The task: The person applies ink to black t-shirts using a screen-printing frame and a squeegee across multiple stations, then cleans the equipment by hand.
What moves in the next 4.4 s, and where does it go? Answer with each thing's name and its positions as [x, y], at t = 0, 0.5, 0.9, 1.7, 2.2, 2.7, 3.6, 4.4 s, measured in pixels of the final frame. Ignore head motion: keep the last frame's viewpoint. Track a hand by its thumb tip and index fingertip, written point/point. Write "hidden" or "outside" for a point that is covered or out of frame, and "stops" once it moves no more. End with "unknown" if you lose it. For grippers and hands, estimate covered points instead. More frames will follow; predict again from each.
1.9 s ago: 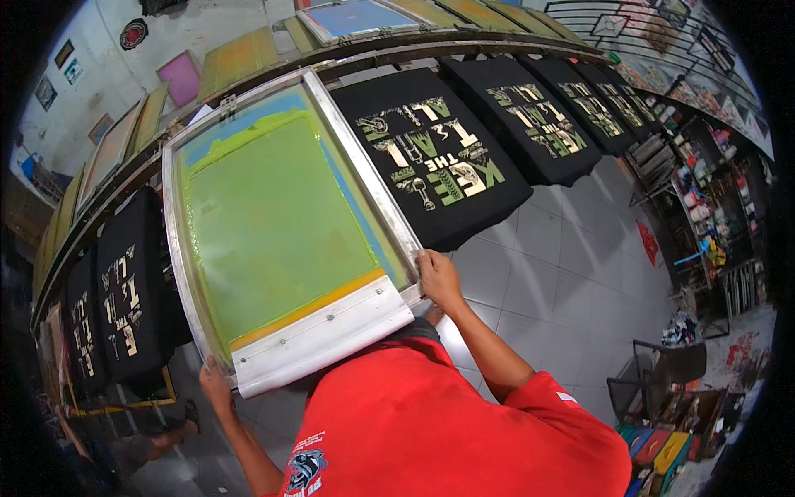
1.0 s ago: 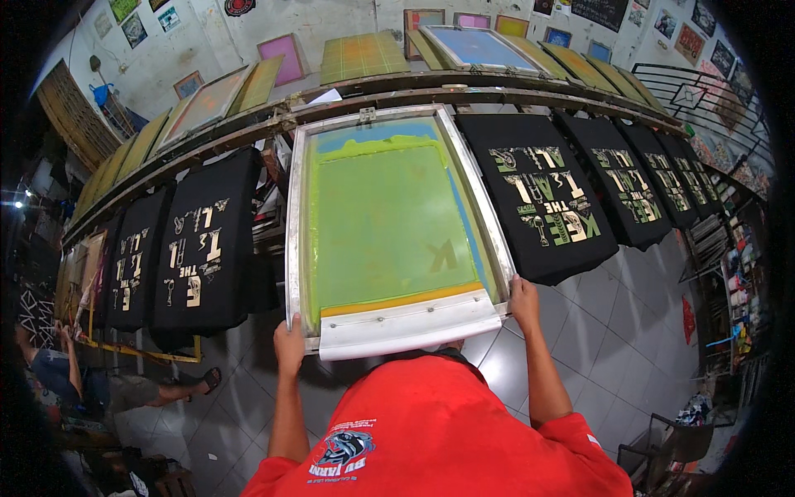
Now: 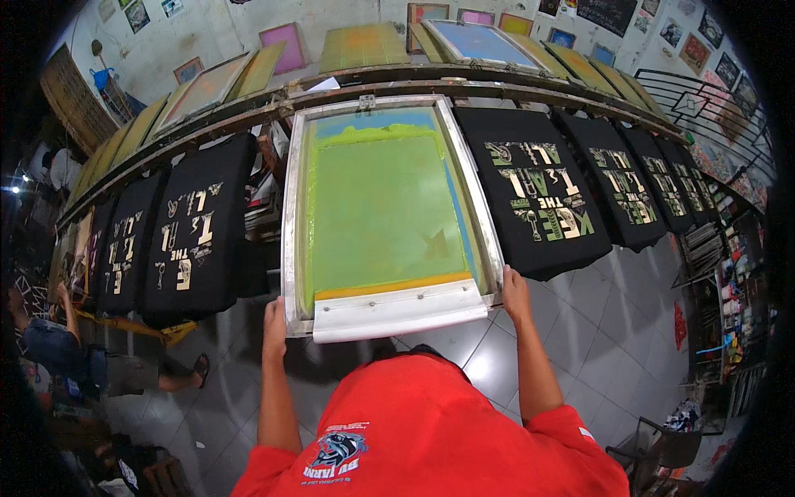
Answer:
metal squeegee with yellow blade: [399, 309] [385, 313] [385, 307] [401, 291] [375, 136] [386, 205] [396, 307] [384, 215]
left hand: [278, 299]/[287, 302] [275, 304]/[282, 310] [279, 302]/[281, 305] [322, 287]/[326, 271] [325, 139]/[325, 131] [324, 209]/[326, 194] [320, 311]/[325, 296] [319, 215]/[326, 199]
right hand: [507, 268]/[506, 269] [457, 326]/[452, 306] [459, 309]/[460, 299] [465, 267]/[462, 257] [427, 123]/[419, 117] [447, 185]/[442, 180] [466, 289]/[459, 277] [444, 187]/[430, 177]

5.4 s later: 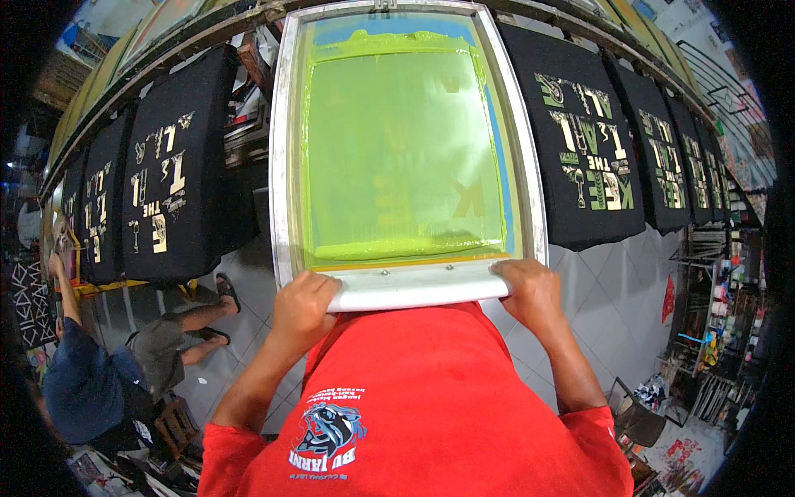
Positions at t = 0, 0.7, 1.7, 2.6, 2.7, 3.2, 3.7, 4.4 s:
aluminium screen-printing frame with green ink: [402, 143] [402, 143] [402, 143] [402, 143] [402, 143] [402, 143] [402, 143] [399, 127]
metal squeegee with yellow blade: [417, 285] [415, 278] [397, 81] [405, 88] [410, 172] [414, 283] [411, 258] [411, 258]
left hand: [331, 305]/[337, 286] [335, 302]/[336, 281] [321, 103]/[328, 84] [305, 108]/[310, 88] [304, 204]/[312, 175] [345, 308]/[345, 289] [285, 273]/[269, 263] [277, 252]/[279, 256]
right hand: [505, 286]/[499, 270] [500, 277]/[495, 262] [480, 92]/[463, 75] [506, 98]/[496, 80] [520, 179]/[507, 157] [488, 289]/[491, 269] [540, 252]/[554, 239] [548, 228]/[537, 235]

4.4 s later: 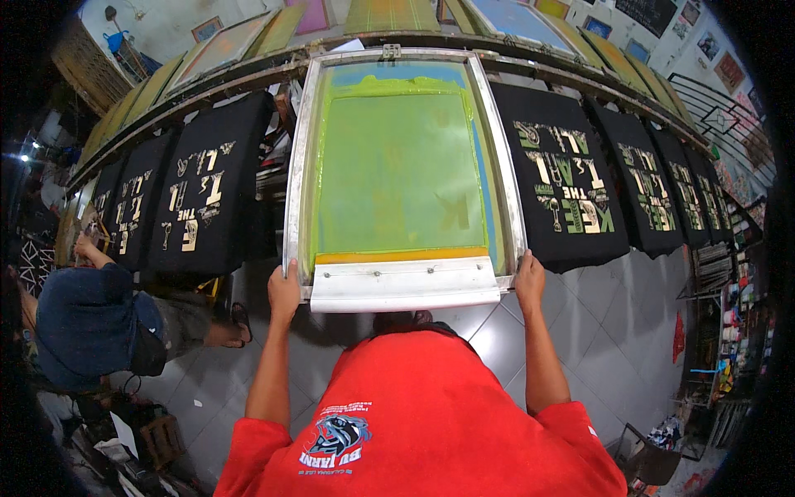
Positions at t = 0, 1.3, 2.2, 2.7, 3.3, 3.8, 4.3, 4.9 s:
aluminium screen-printing frame with green ink: [400, 169] [388, 156] stops
left hand: [292, 260]/[293, 268] [317, 383]/[311, 385] [426, 392]/[420, 392] unknown
right hand: [527, 250]/[520, 261] [483, 336]/[477, 341] [538, 419]/[540, 425] [535, 417]/[532, 416] [590, 374]/[585, 376] [615, 328]/[612, 335] [611, 277]/[601, 278] [520, 269]/[508, 249]

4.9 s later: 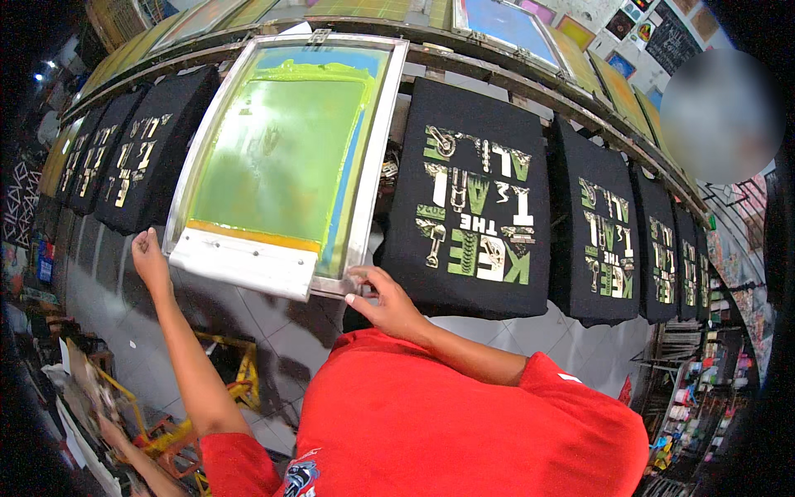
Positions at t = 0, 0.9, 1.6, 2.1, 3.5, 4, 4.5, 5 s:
aluminium screen-printing frame with green ink: [288, 155] [291, 153] [263, 121] [157, 156] [166, 162] [150, 162] stops
metal squeegee with yellow blade: [245, 260] [269, 264] [234, 245] [137, 251] [132, 238] [117, 232] [115, 233] [107, 219]
left hand: [149, 229]/[147, 232] [193, 211]/[197, 218] [149, 190]/[157, 203] [95, 215]/[104, 221] [107, 199]/[112, 207] [95, 212]/[103, 214] [97, 214]/[105, 214] [88, 213]/[90, 210]
right hand: [348, 301]/[351, 274] [376, 234]/[400, 221] [378, 194]/[387, 199] [194, 205]/[208, 205] [169, 204]/[183, 212] [137, 245]/[143, 227] [128, 260]/[125, 241] [117, 234]/[121, 223]

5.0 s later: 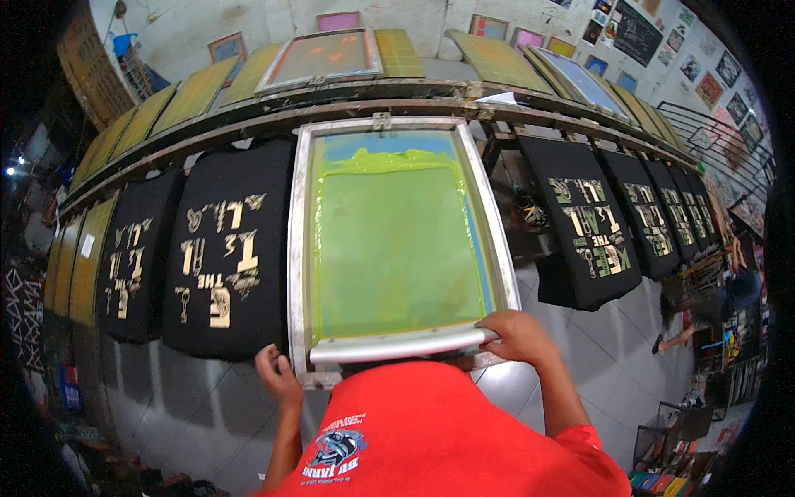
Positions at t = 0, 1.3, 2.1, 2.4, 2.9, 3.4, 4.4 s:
metal squeegee with yellow blade: [402, 344] [388, 165] [409, 337] [404, 314] [400, 315] [390, 190] [406, 372]
left hand: [284, 355]/[274, 348] [331, 173]/[332, 164] [336, 354]/[334, 339] [329, 334]/[330, 320] [331, 331]/[336, 321] [329, 198]/[330, 185] [333, 389]/[338, 380]
right hand: [488, 346]/[482, 329] [448, 163]/[444, 156] [482, 328]/[483, 320] [480, 307]/[477, 299] [474, 317]/[465, 297] [452, 187]/[445, 177] [480, 368]/[476, 356]

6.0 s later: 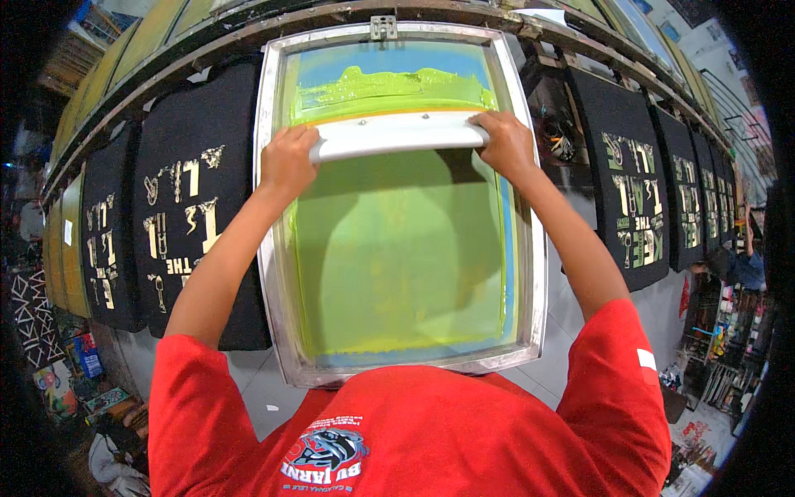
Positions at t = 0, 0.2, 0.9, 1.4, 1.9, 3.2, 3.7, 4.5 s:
aluminium screen-printing frame with green ink: [400, 205] [400, 205] [400, 205] [400, 205] [401, 206] [218, 224] [199, 239] [197, 239]
metal squeegee with yellow blade: [397, 133] [391, 89] [413, 349] [412, 352] [413, 336] [242, 354] [217, 349] [216, 344]
left hand: [310, 156]/[313, 143] [306, 112]/[302, 94] [331, 372]/[336, 365] [354, 385]/[333, 362] [286, 331]/[291, 324] [138, 336]/[150, 325] [135, 324]/[149, 320] [136, 319]/[153, 322]
right hand: [488, 138]/[475, 123] [476, 100]/[475, 85] [500, 350]/[495, 339] [483, 367]/[504, 344] [541, 301]/[529, 301] [355, 332]/[362, 334] [296, 344]/[308, 346] [311, 338]/[323, 335]

